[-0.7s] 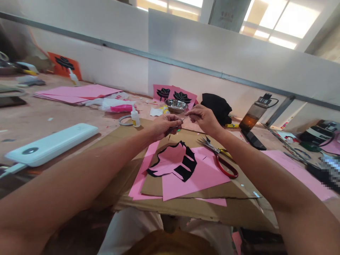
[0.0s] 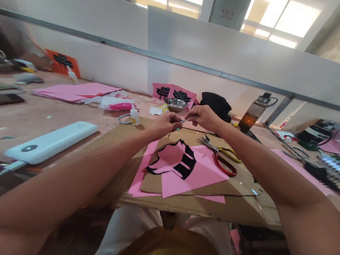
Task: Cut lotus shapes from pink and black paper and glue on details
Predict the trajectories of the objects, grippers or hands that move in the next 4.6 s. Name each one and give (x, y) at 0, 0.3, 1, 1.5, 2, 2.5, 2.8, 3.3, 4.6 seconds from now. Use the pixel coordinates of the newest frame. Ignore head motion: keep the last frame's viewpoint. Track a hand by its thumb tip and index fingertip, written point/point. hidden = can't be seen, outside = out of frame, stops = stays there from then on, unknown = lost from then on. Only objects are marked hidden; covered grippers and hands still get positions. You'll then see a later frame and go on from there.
thin metal craft knife: (181, 122) (183, 119) (105, 88) (87, 125) stops
pink and black paper cutout: (172, 160) (172, 160) (172, 160) (172, 160) (172, 160) (172, 158) (175, 159) (208, 126) (194, 117)
scissors with red and yellow handles: (218, 153) (218, 153) (218, 153) (218, 153) (217, 152) (215, 150) (216, 150) hidden (232, 139)
left hand: (184, 126)/(181, 126) (186, 124)/(182, 121) (105, 91)/(107, 92) (110, 103)/(91, 105) (167, 147)/(160, 148) (170, 152)/(168, 145) (171, 151)/(167, 146) (198, 119)/(191, 116) (191, 112)/(187, 108)
right hand: (188, 120)/(185, 122) (186, 118)/(183, 105) (217, 143)/(213, 143) (217, 154)/(213, 150) (220, 158)/(216, 152) (215, 155)/(212, 152) (215, 155)/(212, 151) unknown

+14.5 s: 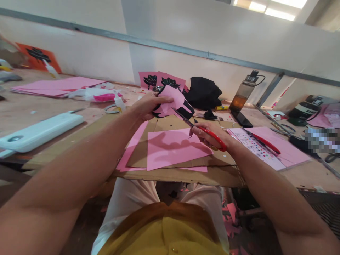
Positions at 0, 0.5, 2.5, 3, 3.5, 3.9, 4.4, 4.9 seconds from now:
pink and black paper cutout: (173, 101) (174, 100) (179, 91) (179, 91) (174, 101) (175, 102) (180, 101) (180, 100)
scissors with red and yellow handles: (200, 129) (199, 129) (201, 124) (201, 124) (201, 123) (202, 123) (202, 119) (202, 119)
left hand: (179, 101)/(173, 99) (178, 101)/(173, 99) (179, 100)/(176, 93) (180, 98)/(174, 93) (175, 99)/(171, 93) (176, 101)/(176, 95) (181, 100)/(180, 94) (182, 101)/(180, 90)
right hand: (186, 128)/(193, 139) (187, 129)/(192, 138) (195, 122)/(191, 133) unknown

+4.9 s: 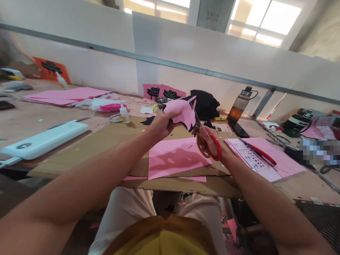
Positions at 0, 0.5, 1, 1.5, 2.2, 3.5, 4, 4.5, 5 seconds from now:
left hand: (183, 113)/(181, 103) (185, 115)/(179, 104) (185, 115)/(180, 104) (185, 114)/(181, 102) (178, 105)/(181, 104) (181, 111)/(180, 107) stops
right hand: (199, 125)/(194, 136) (199, 124)/(199, 139) (199, 125)/(195, 138) (199, 125)/(196, 138) (198, 126)/(196, 136) (196, 129)/(200, 142) stops

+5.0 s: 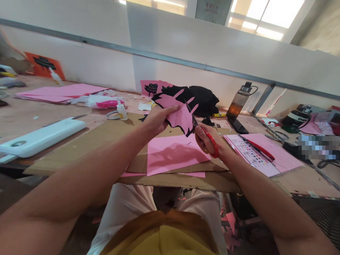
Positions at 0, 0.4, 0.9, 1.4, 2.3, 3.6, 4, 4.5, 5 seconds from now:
pink and black paper cutout: (177, 110) (175, 107) (175, 108) (175, 108) (175, 107) (177, 110) (177, 111) (177, 113) (177, 119)
left hand: (182, 106)/(176, 103) (180, 104)/(174, 100) (181, 104)/(174, 100) (180, 105)/(174, 101) (181, 104)/(173, 100) (182, 106)/(176, 103) (181, 106)/(178, 103) (173, 100)/(168, 98) (180, 114)/(174, 110)
right hand: (193, 124)/(198, 137) (196, 123)/(199, 138) (194, 124)/(199, 139) (193, 125)/(198, 138) (193, 124)/(198, 138) (193, 125)/(199, 140) (193, 124)/(198, 140) (190, 127)/(197, 139) (191, 129)/(198, 144)

